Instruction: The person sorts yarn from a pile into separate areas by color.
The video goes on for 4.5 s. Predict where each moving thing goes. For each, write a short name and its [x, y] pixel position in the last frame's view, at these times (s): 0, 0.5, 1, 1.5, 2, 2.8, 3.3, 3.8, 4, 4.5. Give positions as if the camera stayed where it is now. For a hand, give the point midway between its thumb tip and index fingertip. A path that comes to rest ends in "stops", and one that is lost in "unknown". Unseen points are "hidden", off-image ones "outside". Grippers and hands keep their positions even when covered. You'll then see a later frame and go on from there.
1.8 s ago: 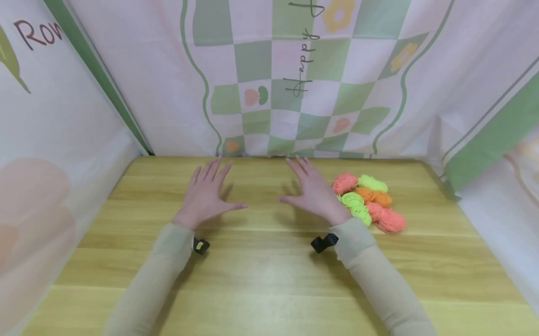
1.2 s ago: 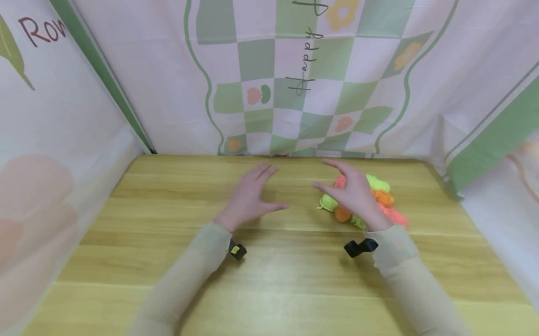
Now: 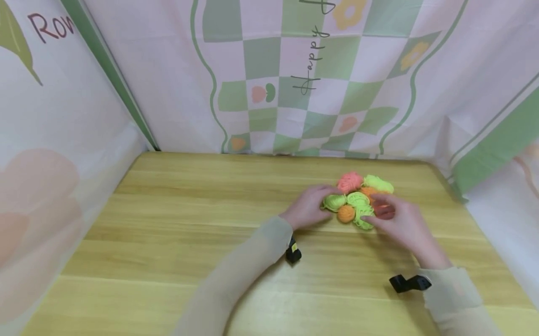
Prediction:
small round lime-green yarn ball: [335, 202] [335, 202] [335, 202] [329, 194] [300, 171] [223, 150] [197, 161] [194, 175] stops
left hand: [348, 204] [349, 202] [349, 202] [341, 194] [312, 172] [234, 150] [208, 163] [204, 176] stops

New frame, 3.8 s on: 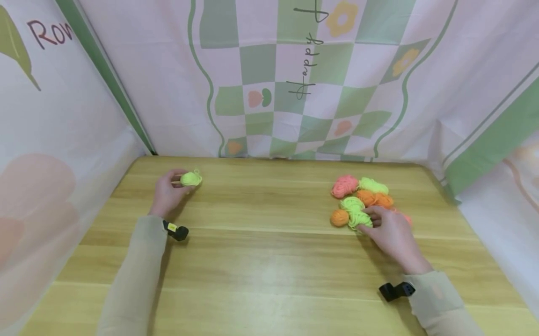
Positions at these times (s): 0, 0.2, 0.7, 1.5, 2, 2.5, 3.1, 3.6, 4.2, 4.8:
large lime-green yarn skein: [356, 212] [357, 211] [361, 205] [359, 186] [321, 197] [293, 200] [263, 202] [250, 193] [237, 171] [222, 160]
right hand: [372, 219] [372, 218] [377, 212] [377, 196] [340, 203] [311, 206] [283, 207] [269, 199] [255, 177] [239, 166]

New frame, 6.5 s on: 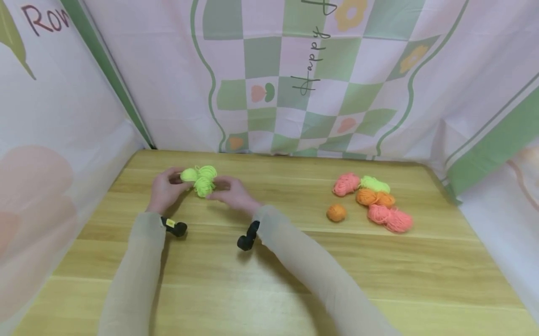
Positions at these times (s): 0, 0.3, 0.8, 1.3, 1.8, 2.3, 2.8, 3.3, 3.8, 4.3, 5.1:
right hand: [221, 187] [229, 182] [263, 157] [317, 149] [357, 147] [387, 150] [403, 152] [399, 166] [394, 180] [392, 184] [390, 186]

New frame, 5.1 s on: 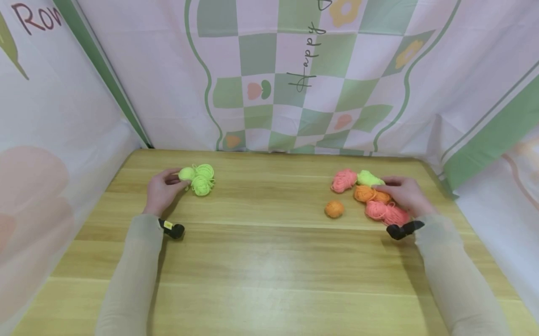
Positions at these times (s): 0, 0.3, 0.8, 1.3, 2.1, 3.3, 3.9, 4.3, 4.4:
slim pale lime-green yarn skein: [370, 179] [369, 179] [372, 177] [376, 171] [366, 158] [326, 168] [306, 180] [293, 192] [289, 194]
right hand: [387, 182] [386, 183] [389, 180] [394, 173] [385, 161] [345, 172] [325, 183] [312, 194] [309, 196]

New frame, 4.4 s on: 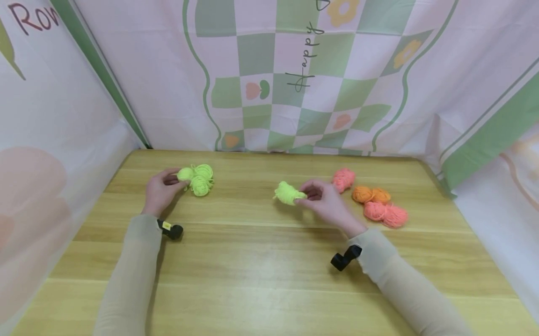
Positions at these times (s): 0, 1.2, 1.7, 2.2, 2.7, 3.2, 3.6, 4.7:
slim pale lime-green yarn skein: [288, 194] [257, 205] [242, 199] [232, 187] [226, 185] [216, 183] stops
right hand: [308, 196] [275, 207] [261, 202] [249, 190] [242, 187] [232, 187] [226, 190] [260, 183]

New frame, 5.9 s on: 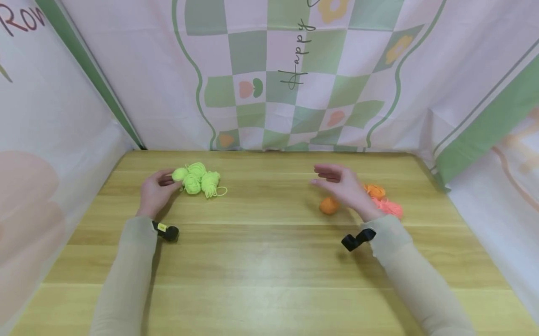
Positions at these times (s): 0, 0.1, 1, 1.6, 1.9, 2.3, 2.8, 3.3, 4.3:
left hand: [190, 176] [189, 175] [212, 165] [264, 185] [285, 187] [308, 190] [330, 200] [342, 204] [341, 205]
right hand: [325, 174] [329, 174] [387, 170] [392, 180] [390, 183] [389, 183] [386, 185] [383, 186] [381, 187]

